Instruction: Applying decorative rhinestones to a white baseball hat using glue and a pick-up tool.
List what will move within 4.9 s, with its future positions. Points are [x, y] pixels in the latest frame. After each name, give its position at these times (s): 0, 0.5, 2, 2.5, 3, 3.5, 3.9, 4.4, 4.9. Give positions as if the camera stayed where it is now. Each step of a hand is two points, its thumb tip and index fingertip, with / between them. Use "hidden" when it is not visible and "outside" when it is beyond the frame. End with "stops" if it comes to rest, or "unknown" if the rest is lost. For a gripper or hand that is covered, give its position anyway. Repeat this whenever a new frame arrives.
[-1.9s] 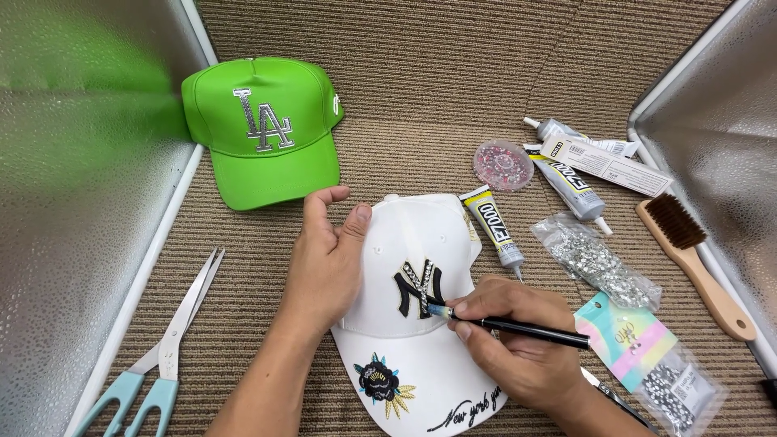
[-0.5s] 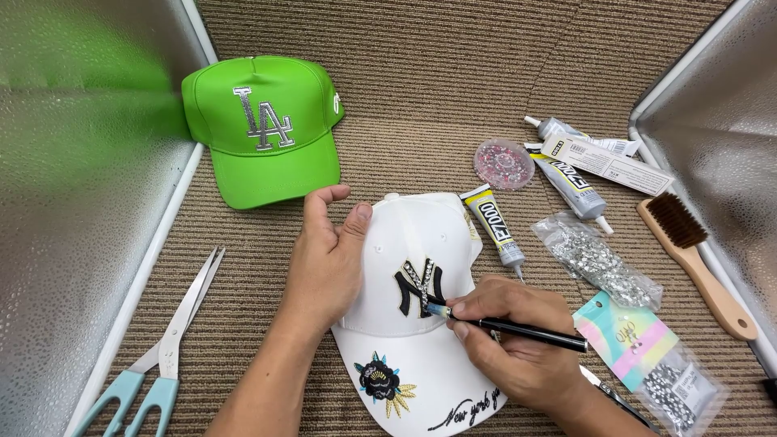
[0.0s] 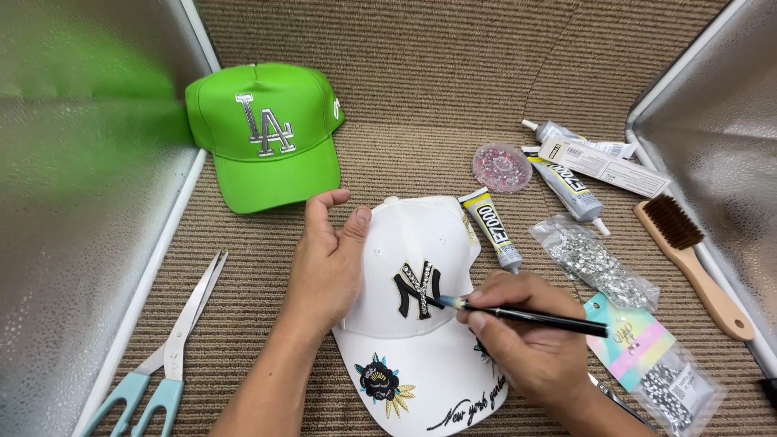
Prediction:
white NY baseball cap: [415, 311] [420, 303] [396, 289] stops
black rhinestone pick-up pen with blue tip: [524, 316] [687, 292] [739, 280] [726, 280] [750, 293] [721, 293] stops
left hand: [358, 208]/[345, 193] [335, 217]/[343, 186] [643, 346]/[660, 276] [660, 340]/[701, 280] [624, 340]/[660, 258] [638, 339]/[678, 261] [628, 349]/[698, 292] [622, 357]/[674, 275] [629, 340]/[705, 280]
right hand: [471, 320]/[474, 306] [612, 295]/[621, 273] [695, 287]/[691, 277] [690, 286]/[685, 275] [706, 312]/[702, 303] [686, 309]/[676, 302] stops

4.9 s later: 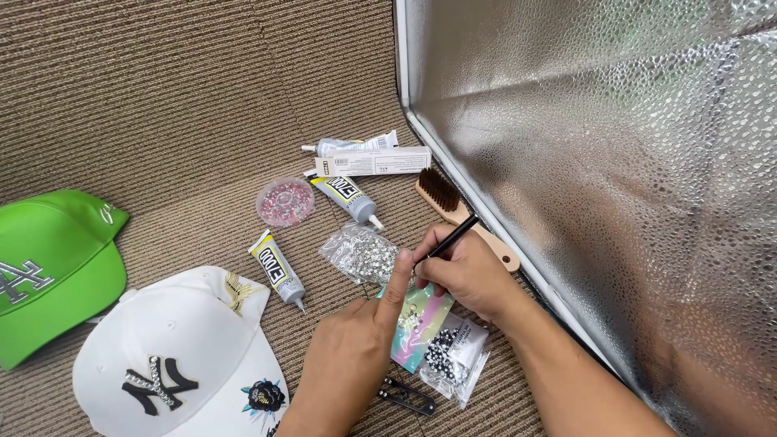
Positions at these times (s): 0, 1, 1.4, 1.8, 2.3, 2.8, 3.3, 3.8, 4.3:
white NY baseball cap: [178, 363] [178, 363] [178, 363] [178, 363] [178, 363] [178, 363] [195, 377] [206, 366] [209, 365]
black rhinestone pick-up pen with blue tip: [442, 246] [441, 253] [430, 269] [423, 280] [419, 284] [424, 271] [336, 286] [253, 336] [239, 360]
left hand: [387, 318]/[401, 250] [395, 321]/[416, 258] [383, 321]/[373, 254] [384, 335]/[362, 249] [381, 335]/[363, 248] [269, 306]/[198, 198] [75, 288]/[99, 260] [104, 288]/[114, 267] [107, 286]/[115, 266]
right hand: [421, 269]/[420, 265] [411, 280]/[423, 280] [413, 299]/[410, 296] [408, 309]/[402, 306] [407, 311]/[401, 308] [411, 292]/[403, 288] [321, 301]/[313, 296] [233, 358]/[228, 344] [207, 384]/[206, 373]

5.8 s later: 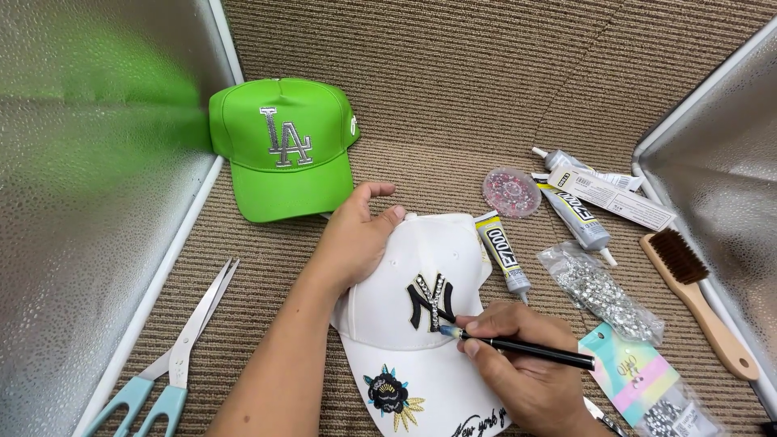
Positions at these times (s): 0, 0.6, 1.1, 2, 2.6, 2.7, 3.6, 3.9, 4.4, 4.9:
right hand: [466, 348]/[472, 341] [468, 350]/[475, 343] [465, 348]/[473, 341] [462, 347]/[470, 339] [464, 347]/[469, 338] [465, 346]/[470, 337] [462, 339]/[467, 324] [462, 337]/[466, 322] [465, 336]/[469, 316] [475, 330]/[483, 312]

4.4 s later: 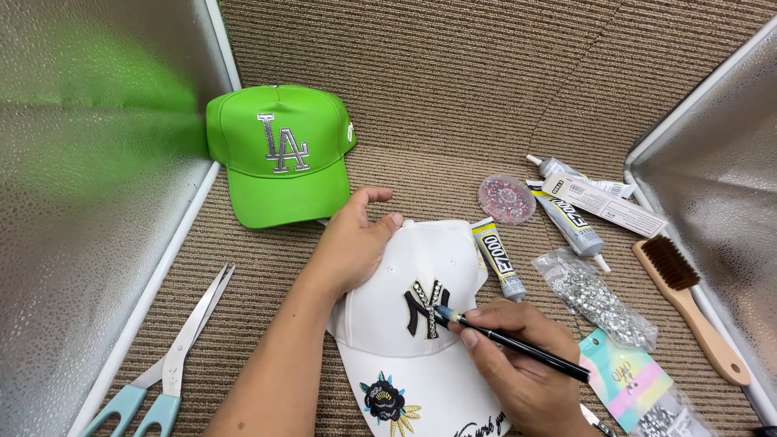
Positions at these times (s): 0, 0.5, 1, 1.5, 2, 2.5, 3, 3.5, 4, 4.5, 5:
black rhinestone pick-up pen with blue tip: [512, 344] [524, 341] [521, 333] [520, 334] [520, 337] [514, 341] [517, 346] [514, 349] [514, 354] [513, 358] [511, 359]
left hand: [394, 219]/[390, 197] [395, 213]/[397, 194] [402, 213]/[408, 186] stops
right hand: [464, 341]/[468, 321] [474, 335]/[482, 317] [473, 327]/[480, 312] [472, 327]/[477, 311] [469, 330]/[474, 315] [465, 335]/[471, 322] [465, 341]/[470, 328] [464, 345]/[469, 332] [464, 350]/[469, 338] [465, 355]/[465, 341] [463, 357]/[464, 343]

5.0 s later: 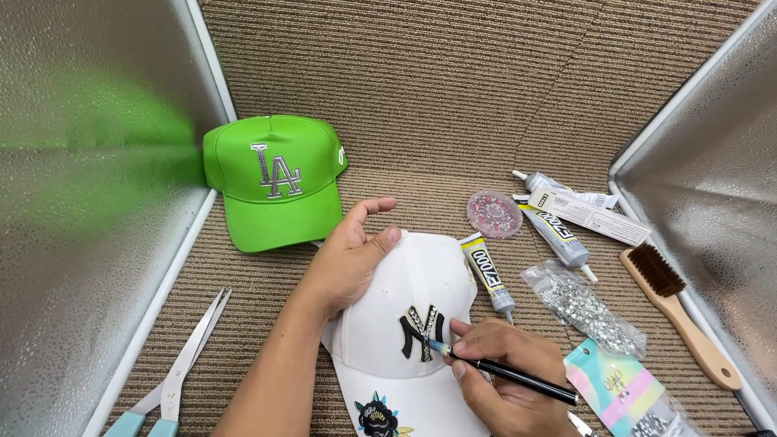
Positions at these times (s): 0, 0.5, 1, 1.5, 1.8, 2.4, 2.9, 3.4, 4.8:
black rhinestone pick-up pen with blue tip: [503, 370] [508, 376] [505, 378] [505, 380] [512, 363] [497, 368] [513, 369] [523, 343] [538, 341]
left hand: [396, 234]/[397, 205] [396, 235]/[397, 204] [396, 234]/[398, 204] [396, 234]/[397, 203] [398, 233]/[398, 202] [399, 233]/[399, 201] [397, 230]/[399, 199] [413, 327]/[417, 209] [374, 230]/[375, 202]
right hand: [457, 370]/[458, 357] [460, 374]/[459, 365] [461, 378]/[460, 370] [461, 382]/[461, 375] [466, 358]/[468, 345] [449, 362]/[452, 349] [463, 362]/[470, 346] [472, 332]/[477, 295] [485, 340]/[497, 291]

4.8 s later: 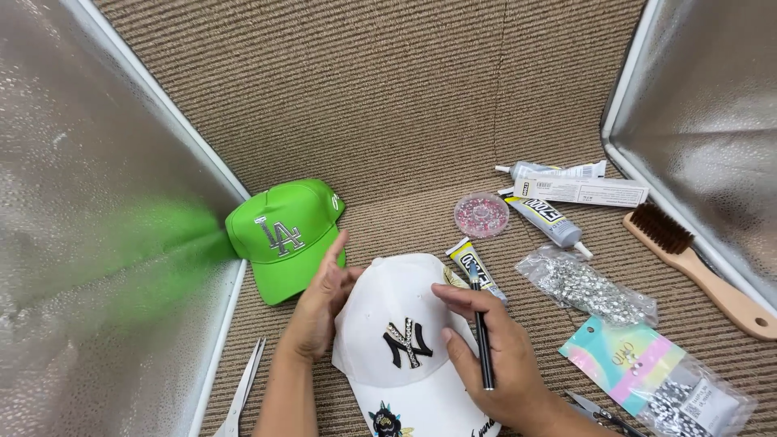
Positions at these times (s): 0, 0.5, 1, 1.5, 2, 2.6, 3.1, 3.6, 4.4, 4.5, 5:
white NY baseball cap: [407, 350] [412, 349] [409, 350] [414, 352] [412, 348] [408, 344] [415, 354] [423, 365] [421, 372] [418, 372] [431, 362]
black rhinestone pick-up pen with blue tip: [482, 333] [655, 274] [666, 296] [653, 309] stops
uncapped E7000 glue tube: [475, 268] [475, 268] [475, 268] [475, 268] [475, 268] [475, 268] [475, 268] [475, 268] [486, 260] [503, 234] [545, 295]
left hand: [337, 265]/[349, 235] [341, 265]/[352, 286] [309, 275]/[343, 279] [325, 293]/[349, 279] [315, 300]/[334, 262] [324, 292]/[339, 272] [342, 290]/[350, 263] [345, 297]/[381, 278] [375, 300]/[397, 285] [370, 301]/[393, 284] [384, 311]/[389, 280]
right hand: [447, 340]/[447, 294] [586, 263]/[584, 238] [672, 300]/[641, 294] [664, 266]/[642, 246] [635, 278]/[616, 259] [648, 286]/[633, 273] [643, 280]/[629, 267] [618, 286]/[610, 272] [496, 270]/[507, 271] [505, 245]/[508, 251] [501, 319]/[484, 292]

